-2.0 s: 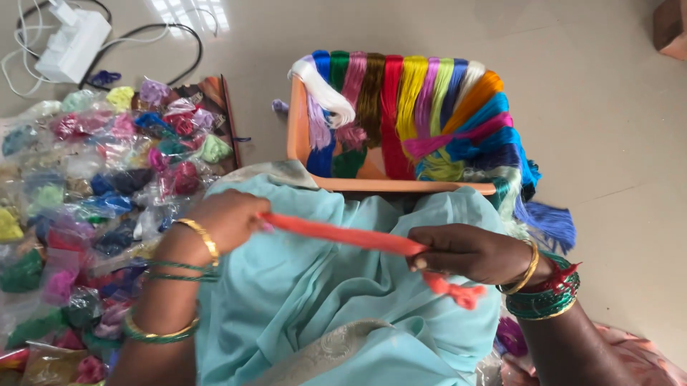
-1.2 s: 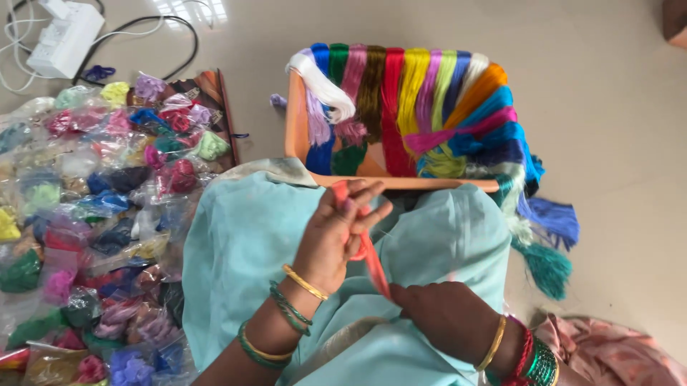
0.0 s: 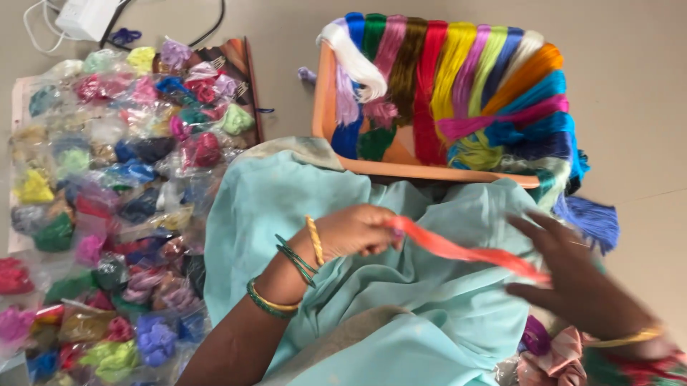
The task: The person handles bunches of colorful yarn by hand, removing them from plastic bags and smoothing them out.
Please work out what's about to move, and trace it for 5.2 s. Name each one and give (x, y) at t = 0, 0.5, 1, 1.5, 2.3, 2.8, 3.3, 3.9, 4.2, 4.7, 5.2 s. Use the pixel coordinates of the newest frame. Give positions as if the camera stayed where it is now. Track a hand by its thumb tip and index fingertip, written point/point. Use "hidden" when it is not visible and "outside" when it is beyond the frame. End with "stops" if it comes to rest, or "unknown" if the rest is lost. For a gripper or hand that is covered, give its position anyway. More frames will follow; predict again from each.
coral orange yarn bunch: (451, 249) (425, 240) (400, 236) (398, 232) (438, 226) (425, 261) (417, 263) (429, 237) (425, 240) (427, 229) (411, 240)
left hand: (399, 232)/(396, 247) (392, 250)/(393, 257) (404, 209)/(425, 210) (396, 220)/(414, 230) (426, 273)/(424, 254) (412, 231)/(423, 236) (425, 243)/(432, 247) (429, 237)/(424, 230) (424, 245)/(410, 220) (395, 227)/(388, 210) (378, 250)/(381, 206)
right hand: (515, 289)/(515, 225) (451, 246)/(446, 247) (420, 274)/(410, 249) (416, 257)/(410, 230) (444, 224)/(434, 211) (440, 251)/(423, 241) (436, 268)/(437, 263) (435, 244)/(439, 233) (436, 238)/(448, 230) (447, 246)/(448, 221) (442, 246)/(440, 235)

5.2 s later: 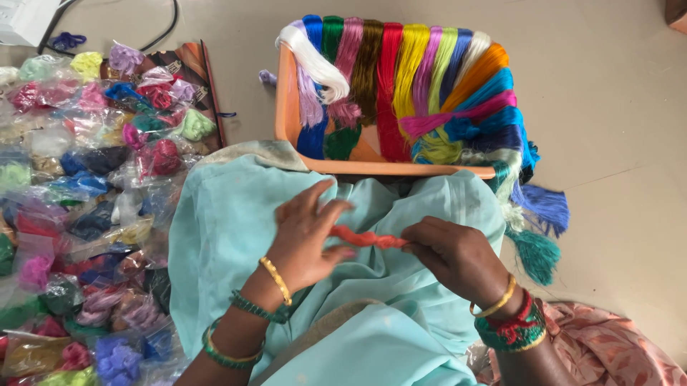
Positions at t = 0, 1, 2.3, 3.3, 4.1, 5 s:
coral orange yarn bunch: (381, 241) (404, 247) (378, 236) (374, 238) (378, 248) (379, 238)
left hand: (350, 254)/(349, 209) (349, 254)/(356, 247) (324, 259)/(321, 281) (379, 260)/(397, 248) (383, 251)/(375, 247) (379, 235)/(383, 243)
right hand: (411, 245)/(409, 234) (377, 273)/(382, 193) (460, 230)/(450, 211) (389, 236)/(375, 221) (392, 256)/(386, 250) (391, 253)/(388, 236)

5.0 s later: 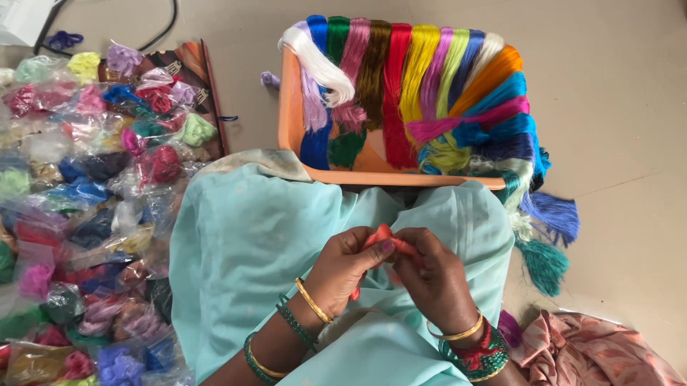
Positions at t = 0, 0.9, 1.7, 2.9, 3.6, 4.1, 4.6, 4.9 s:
coral orange yarn bunch: (386, 242) (423, 238) (426, 276) (418, 245) (491, 263) (612, 281) (527, 257) (445, 237)
small clear plastic bag: hidden hidden hidden hidden hidden (569, 249) (434, 236) (411, 269)
left hand: (387, 240)/(390, 247) (360, 245)/(360, 241) (389, 287)/(386, 277) (406, 258)/(410, 247) (399, 254)/(391, 223) (465, 289)/(462, 238) (405, 223)/(396, 230) (409, 250)/(403, 248)
right hand: (398, 259)/(396, 241) (512, 258)/(502, 249) (472, 262)/(466, 243) (412, 256)/(410, 231) (481, 265)/(484, 262) (602, 262)/(603, 258) (513, 250)/(519, 229) (458, 244)/(452, 220)

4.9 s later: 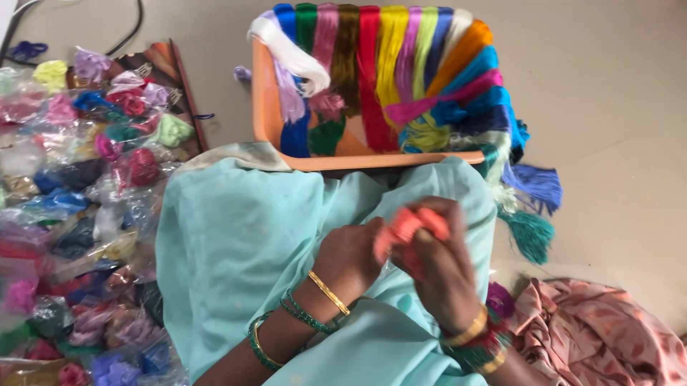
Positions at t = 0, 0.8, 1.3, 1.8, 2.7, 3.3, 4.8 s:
coral orange yarn bunch: (411, 228) (405, 244) (410, 240) (402, 252) (388, 275) (379, 275) hidden
small clear plastic bag: (384, 263) (367, 215) (387, 232) (384, 219) (393, 259) (381, 264) hidden
left hand: (382, 244)/(375, 242) (390, 229)/(388, 222) (393, 234)/(388, 226) (400, 241)/(398, 234) (389, 266)/(391, 253) (373, 248)/(371, 243) unknown
right hand: (424, 234)/(417, 210) (399, 240)/(399, 227) (419, 253)/(410, 228) (407, 252)/(406, 245) (424, 275)/(428, 260) (403, 245)/(400, 238) (412, 231)/(412, 209)

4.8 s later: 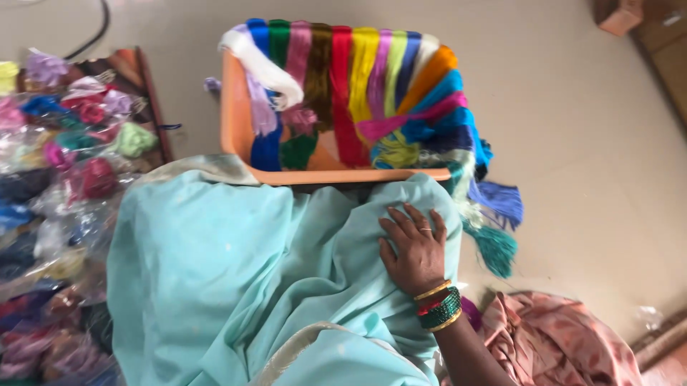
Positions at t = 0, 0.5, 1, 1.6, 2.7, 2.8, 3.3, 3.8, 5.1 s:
white yarn bunch: (264, 68) (264, 68) (264, 68) (243, 46) (247, 113) (257, 157) (365, 282) (426, 287) (435, 282)
right hand: (383, 242)/(383, 221) (389, 246)/(387, 226) (384, 228)/(381, 219) (250, 67)/(252, 46) (301, 115)/(294, 116) (313, 148)/(302, 151) (417, 278)/(400, 267) (405, 290)/(412, 236) (478, 286)/(479, 248)

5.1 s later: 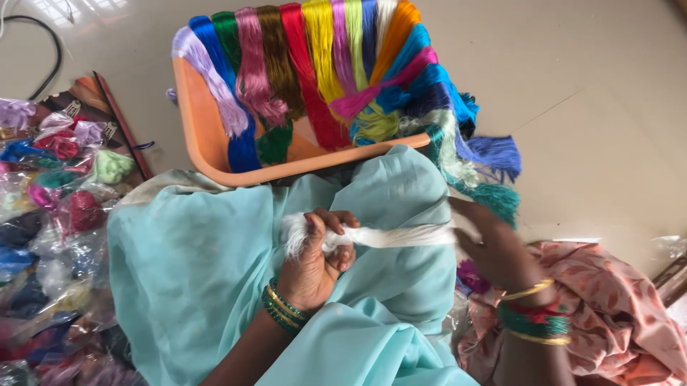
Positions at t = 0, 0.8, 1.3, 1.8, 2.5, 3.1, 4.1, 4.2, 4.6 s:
white yarn bunch: (365, 236) (367, 238) (360, 231) (332, 219) (412, 230) (377, 236) (369, 237) (365, 238) (360, 242)
left hand: (310, 217)/(334, 234) (317, 218)/(340, 236) (286, 209)/(310, 227) (357, 252)/(349, 187) (371, 266)/(362, 242) (378, 250)/(382, 219) (364, 247)/(365, 232) (363, 245)/(360, 234) (367, 248)/(355, 244)
right hand: (453, 237)/(447, 199) (420, 245)/(408, 207) (494, 248)/(478, 234) (366, 238)/(351, 223) (441, 229)/(434, 210) (390, 244)/(384, 228) (383, 249)/(372, 225) (385, 246)/(372, 222) (379, 245)/(369, 231)

